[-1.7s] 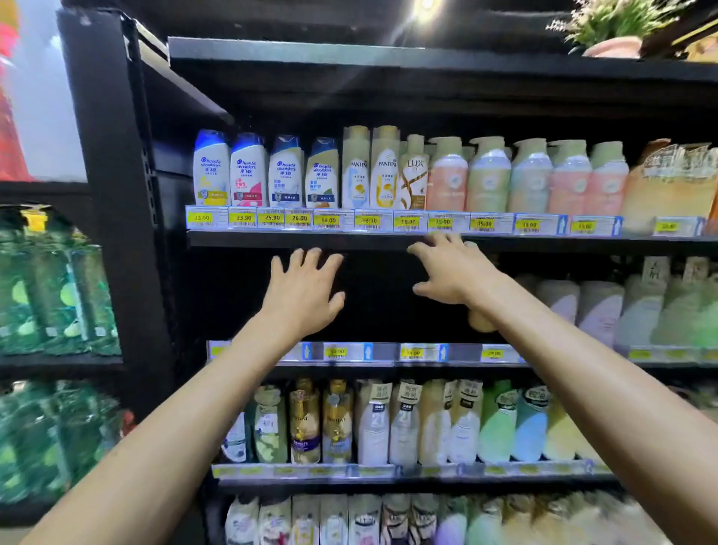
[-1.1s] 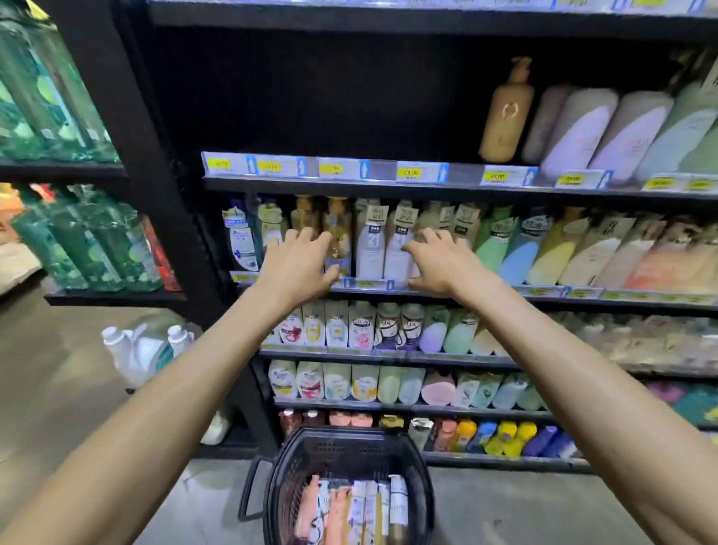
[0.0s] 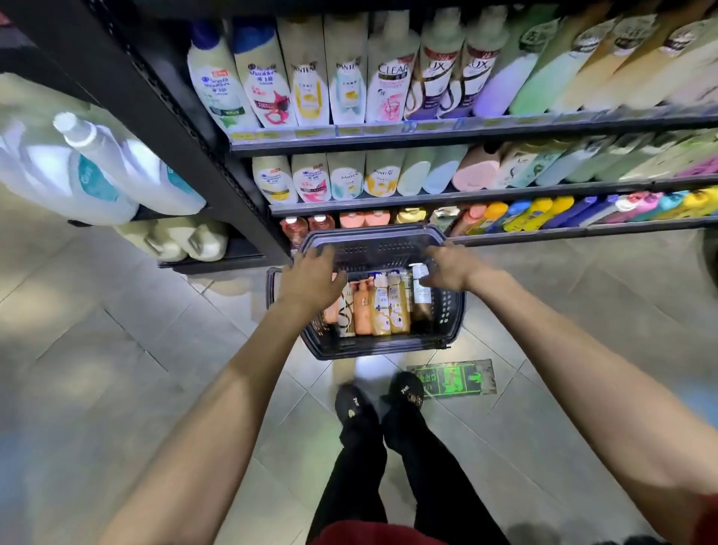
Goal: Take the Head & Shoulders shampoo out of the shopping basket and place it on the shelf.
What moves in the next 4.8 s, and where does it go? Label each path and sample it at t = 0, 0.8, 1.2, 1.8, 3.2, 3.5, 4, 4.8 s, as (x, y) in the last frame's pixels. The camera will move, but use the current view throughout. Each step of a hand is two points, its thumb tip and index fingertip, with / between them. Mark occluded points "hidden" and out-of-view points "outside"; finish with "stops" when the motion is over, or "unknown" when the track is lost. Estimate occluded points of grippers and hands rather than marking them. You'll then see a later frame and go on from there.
amber Head & Shoulders bottle with blue pump: (397, 303) (397, 303) (398, 309) (397, 307) (428, 288) (493, 268) (538, 165) hidden
amber Head & Shoulders bottle with blue pump: (380, 306) (380, 306) (381, 311) (374, 298) (349, 287) (404, 283) hidden hidden
left hand: (343, 271)/(330, 256) (381, 298)/(371, 291) (386, 299)/(379, 290) (378, 290)/(366, 278) (339, 265)/(330, 257) (367, 238)/(350, 222) (335, 160)/(266, 136) unknown
right hand: (418, 278)/(426, 255) (399, 303)/(407, 285) (396, 304)/(407, 281) (392, 310)/(406, 293) (422, 294)/(422, 279) (480, 279)/(471, 250) (503, 204)/(490, 148) unknown

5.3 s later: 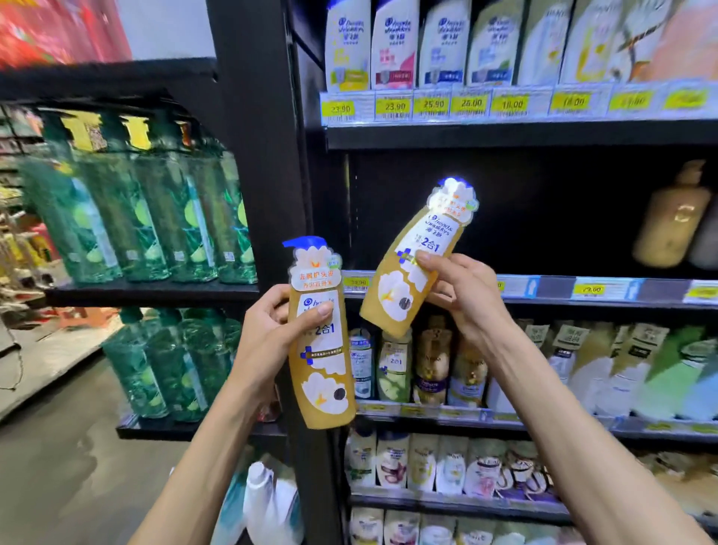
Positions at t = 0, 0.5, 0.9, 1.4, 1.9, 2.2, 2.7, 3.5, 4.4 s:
amber Head & Shoulders bottle with blue pump: (417, 258) (416, 220) (406, 218) (386, 219) (384, 219) (383, 219) (381, 212) (381, 212) hidden
amber Head & Shoulders bottle with blue pump: (319, 337) (309, 322) (307, 316) (314, 324) (320, 324) (321, 320) (341, 312) (402, 277) (385, 220)
left hand: (327, 308)/(315, 291) (319, 294)/(307, 276) (316, 291)/(306, 274) (323, 300)/(311, 282) (330, 298)/(316, 281) (332, 295)/(318, 277) (352, 286)/(343, 267) (340, 236)/(335, 217) (316, 247)/(303, 206)
right hand: (418, 254)/(419, 257) (411, 217)/(419, 221) (404, 225)/(417, 217) (385, 242)/(396, 222) (384, 251)/(391, 232) (382, 249)/(389, 230) (412, 261)/(415, 243) (399, 302)/(397, 289) (379, 247)/(391, 229)

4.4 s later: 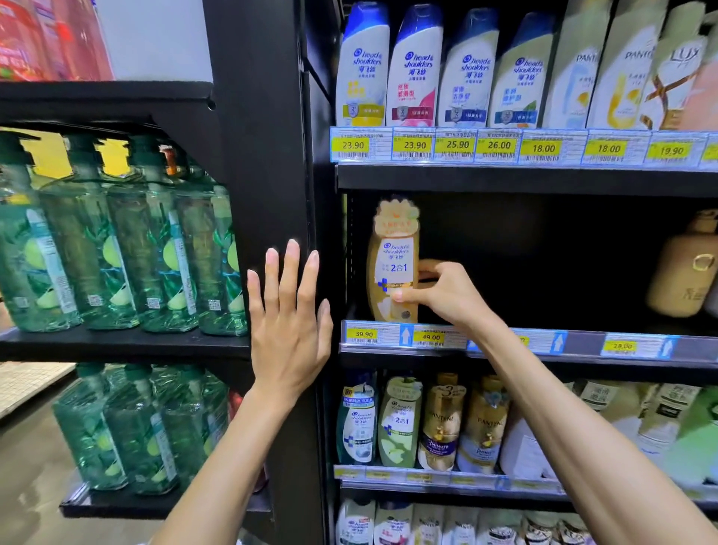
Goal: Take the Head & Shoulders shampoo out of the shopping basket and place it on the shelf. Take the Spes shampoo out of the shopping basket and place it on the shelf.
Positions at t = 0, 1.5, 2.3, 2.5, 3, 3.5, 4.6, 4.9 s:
left hand: (319, 298)/(306, 252) (309, 314)/(317, 272) (492, 464)/(474, 399) (536, 540)/(504, 469) outside outside outside outside
right hand: (389, 296)/(400, 273) (416, 301)/(426, 284) (619, 488)/(600, 421) outside/(633, 487) outside outside outside outside

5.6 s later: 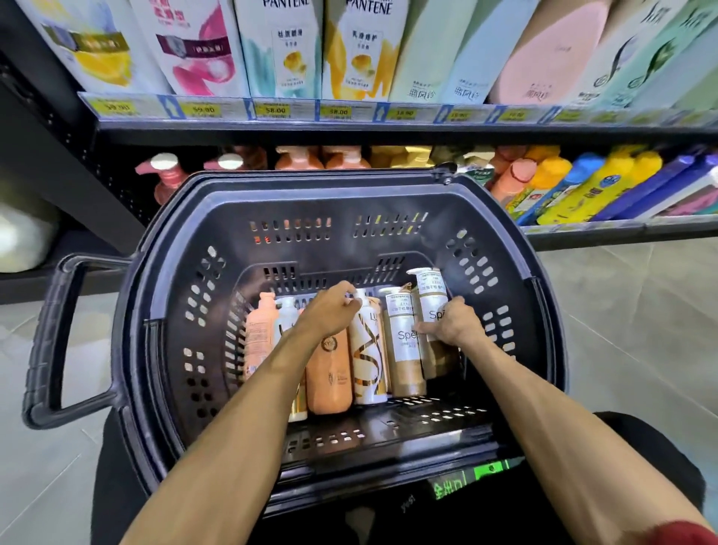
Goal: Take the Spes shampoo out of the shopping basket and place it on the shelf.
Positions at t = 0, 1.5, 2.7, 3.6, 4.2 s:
brown Spes pump bottle with white label: (434, 320) (528, 242) hidden hidden hidden
left hand: (356, 298)/(356, 296) (423, 340)/(417, 322) unknown
right hand: (414, 328)/(452, 310) (491, 250)/(537, 220) unknown

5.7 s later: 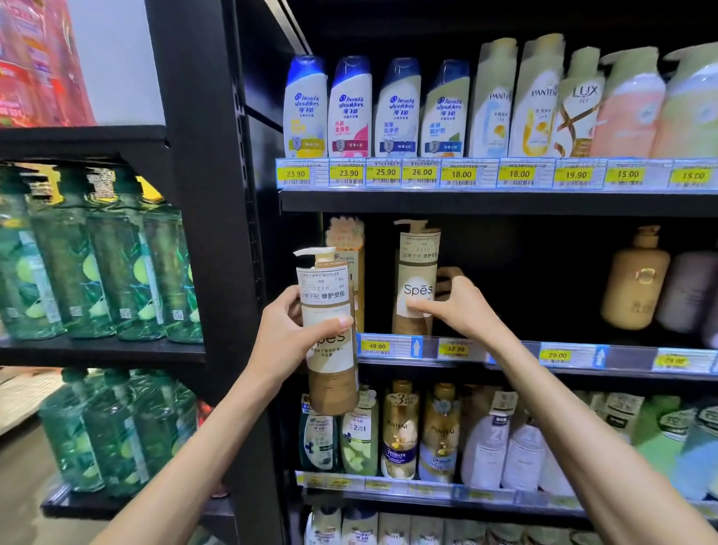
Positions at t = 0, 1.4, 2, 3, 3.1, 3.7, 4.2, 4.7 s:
brown Spes pump bottle with white label: (416, 281) (392, 266) (392, 266) (392, 266) hidden hidden hidden hidden
brown Spes pump bottle with white label: (329, 335) (392, 329) (428, 329) (399, 269) (391, 273) stops
left hand: (345, 324)/(330, 290) (404, 319)/(384, 280) (386, 302)/(363, 275) (263, 297)/(236, 253) stops
right hand: (403, 302)/(427, 286) (414, 380)/(415, 334) (404, 357)/(410, 337) (386, 301)/(404, 281) (380, 312)/(399, 289) (383, 318)/(405, 287) (388, 313)/(413, 283) (389, 312)/(412, 285)

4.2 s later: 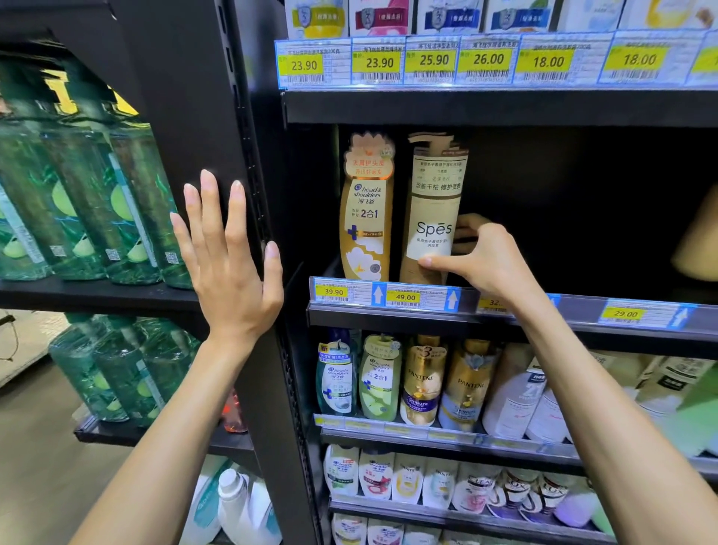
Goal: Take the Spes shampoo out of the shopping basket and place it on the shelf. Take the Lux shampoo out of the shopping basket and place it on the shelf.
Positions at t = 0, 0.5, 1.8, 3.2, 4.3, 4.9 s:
brown Spes pump bottle with white label: (433, 216) (431, 215) (484, 247) hidden hidden hidden
left hand: (264, 238)/(225, 185) (265, 239)/(227, 185) outside/(402, 470) outside outside outside
right hand: (421, 259)/(450, 222) (422, 257)/(449, 224) outside/(573, 469) outside outside outside

